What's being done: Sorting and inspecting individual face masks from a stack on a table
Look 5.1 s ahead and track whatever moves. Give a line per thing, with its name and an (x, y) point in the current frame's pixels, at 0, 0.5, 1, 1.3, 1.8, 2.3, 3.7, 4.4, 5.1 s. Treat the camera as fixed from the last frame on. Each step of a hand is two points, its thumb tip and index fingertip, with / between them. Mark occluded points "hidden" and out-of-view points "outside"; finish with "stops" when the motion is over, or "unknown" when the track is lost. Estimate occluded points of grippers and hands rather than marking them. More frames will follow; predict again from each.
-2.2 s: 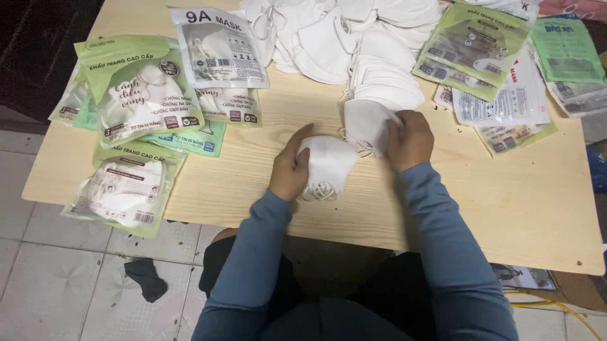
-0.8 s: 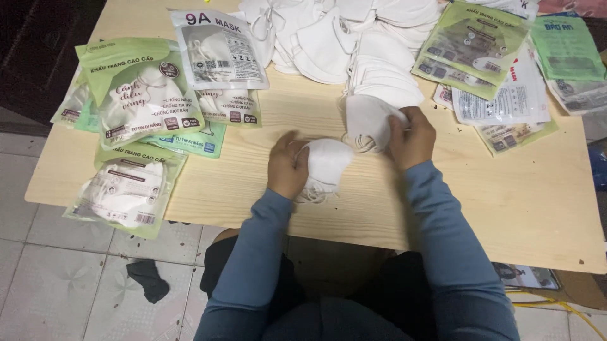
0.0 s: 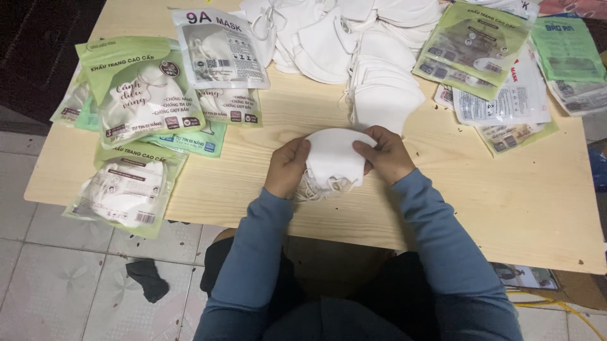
white folded face mask: (337, 156) (332, 161) (332, 162) (329, 162) (327, 160) (318, 157) hidden hidden hidden
white folded face mask: (385, 107) (385, 107) (385, 107) (385, 107) (383, 117) (369, 151) (339, 160) (337, 166) (322, 158)
left hand: (305, 140)/(312, 134) (297, 139)/(307, 134) (305, 142)/(312, 136) (304, 144)/(311, 134) (303, 143)/(311, 137) (303, 140)/(311, 134) (309, 141)/(315, 135) (321, 156)/(326, 136) (309, 146)/(315, 142)
right hand: (353, 144)/(357, 141) (379, 129)/(381, 127) (384, 118)/(407, 84) (384, 118)/(403, 91) (405, 110)/(414, 105) (382, 135)/(387, 131) (357, 148)/(357, 143) (345, 153)/(349, 148) (386, 113)/(400, 93)

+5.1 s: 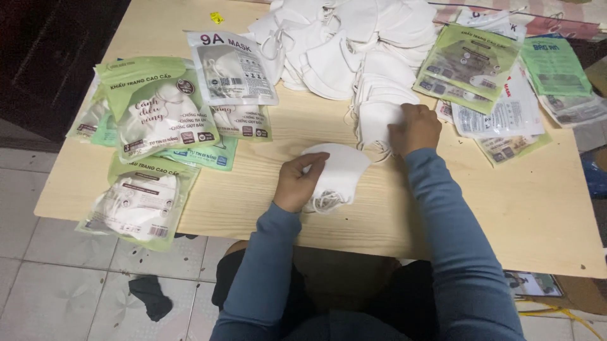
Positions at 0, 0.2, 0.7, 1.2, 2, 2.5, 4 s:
white folded face mask: (379, 123) (382, 128) (395, 155) (381, 175) (353, 175) (372, 174) (343, 176)
left hand: (321, 160)/(326, 155) (319, 159)/(323, 155) (311, 157)/(314, 151) (334, 156)/(338, 155) (315, 154)/(323, 159) (314, 153)/(320, 159) (318, 165)/(313, 159)
right hand: (390, 127)/(403, 109) (406, 123)/(408, 119) (418, 140)/(421, 134) (389, 153)/(389, 148) (377, 161)/(375, 157) (391, 157)/(391, 152) (383, 135)/(388, 128)

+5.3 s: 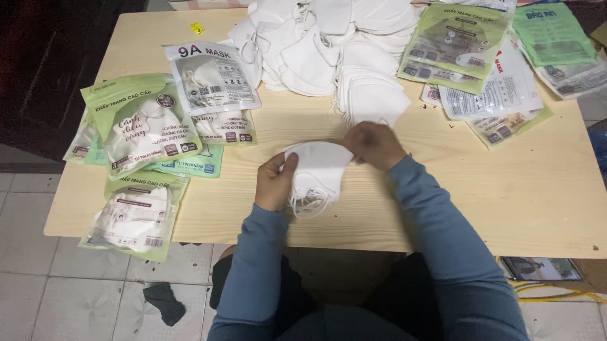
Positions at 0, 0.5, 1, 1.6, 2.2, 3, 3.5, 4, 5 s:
small stack of white masks: (317, 173) (325, 180) (316, 178) (321, 175) (320, 171) (312, 172) (324, 177) (235, 147) hidden
white folded face mask: (377, 103) (377, 103) (383, 108) (329, 164) (323, 164) (307, 164) hidden hidden hidden
white folded face mask: hidden hidden hidden (376, 105) (376, 105) (347, 150) (327, 173) hidden hidden
left hand: (294, 154)/(298, 151) (303, 158)/(305, 156) (296, 156)/(294, 151) (299, 152)/(310, 148) (294, 151)/(302, 143) (294, 151)/(302, 143) (304, 158)/(308, 151) (254, 164)/(240, 164) (313, 160)/(320, 152)
right hand: (345, 144)/(347, 140) (383, 119)/(403, 91) (399, 106)/(405, 103) (345, 153)/(345, 150) (377, 113)/(387, 94) (363, 138)/(366, 130) (339, 157)/(342, 151) (301, 182)/(313, 143) (393, 124)/(396, 104)

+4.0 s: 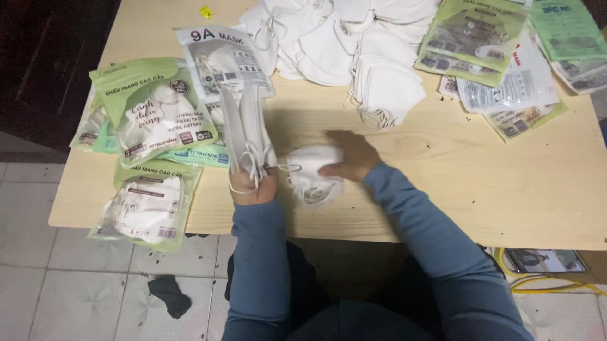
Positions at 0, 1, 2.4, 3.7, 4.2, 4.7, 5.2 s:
white folded face mask: hidden (393, 109) (347, 163) (353, 163) (353, 163) (341, 160) hidden
white folded face mask: hidden hidden (400, 105) (400, 105) (402, 108) (387, 113) (346, 158)
left hand: (266, 152)/(252, 153) (330, 149)/(336, 141) (324, 141)/(333, 134) (332, 153)/(345, 149) (333, 158)/(340, 145) (326, 144)/(331, 141) (321, 143)/(326, 143)
right hand: (315, 172)/(327, 132) (407, 115)/(412, 94) (359, 143)/(362, 140) (402, 121)/(429, 90) (413, 110)/(450, 76) (411, 110)/(416, 103) (380, 130)/(378, 124)

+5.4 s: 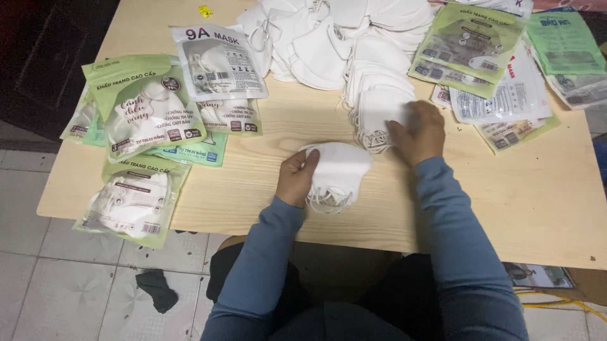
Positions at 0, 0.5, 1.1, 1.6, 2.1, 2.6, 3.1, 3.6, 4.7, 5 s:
white folded face mask: (339, 169) (336, 168) (331, 163) (327, 159) hidden hidden hidden hidden hidden hidden
white folded face mask: (384, 111) (384, 111) (383, 117) (390, 118) (342, 161) (342, 167) (345, 175) (334, 165) (314, 158) hidden
white folded face mask: hidden hidden hidden hidden (389, 112) (389, 112) (389, 112) (377, 117) (360, 124) (324, 161)
left hand: (316, 152)/(320, 151) (313, 151)/(318, 151) (306, 147)/(310, 147) (303, 146)/(307, 142) (310, 147)/(316, 147) (318, 151)/(321, 147) (320, 157)/(325, 156) (314, 149)/(319, 148) (302, 145)/(305, 142) (306, 144)/(316, 142)
right hand: (391, 123)/(408, 105) (389, 131)/(415, 98) (403, 118)/(409, 105) (416, 109)/(417, 105) (362, 142)/(361, 139) (385, 124)/(387, 122) (392, 129)/(418, 103) (402, 120)/(406, 112) (397, 116)/(400, 109) (361, 142)/(362, 134)

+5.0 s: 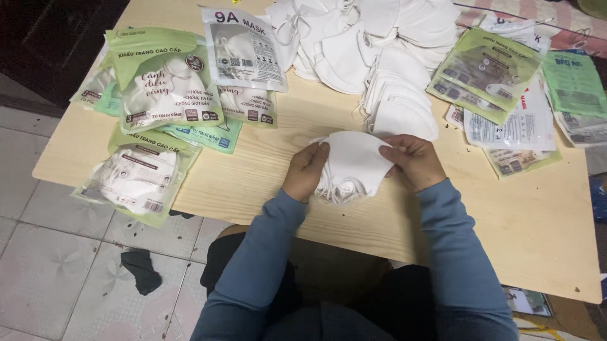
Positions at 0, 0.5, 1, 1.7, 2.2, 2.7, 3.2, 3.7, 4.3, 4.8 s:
white folded face mask: (357, 161) (352, 167) (357, 174) (339, 160) hidden hidden hidden hidden hidden hidden
white folded face mask: (405, 119) (405, 119) (405, 119) (385, 143) (354, 168) (352, 174) hidden hidden hidden hidden
white folded face mask: hidden hidden hidden hidden (402, 119) (398, 128) (366, 152) (356, 163) (359, 173) (348, 173)
white folded face mask: hidden hidden hidden hidden hidden hidden (409, 121) (409, 121) (409, 121) (388, 144)
left hand: (329, 142)/(336, 142) (334, 151)/(336, 146) (334, 157)/(339, 147) (321, 150)/(327, 141) (331, 151)/(333, 149) (335, 155)/(332, 151) (324, 145)/(331, 142) (330, 148)/(338, 145) (337, 153)/(343, 149) (335, 152)/(340, 149)
right hand: (381, 149)/(382, 140) (375, 156)/(377, 148) (402, 144)/(430, 119) (407, 134)/(409, 130) (401, 139)/(404, 132) (415, 134)/(427, 125) (388, 145)/(390, 142) (380, 149)/(382, 146) (409, 141)/(439, 118) (416, 137)/(420, 131)

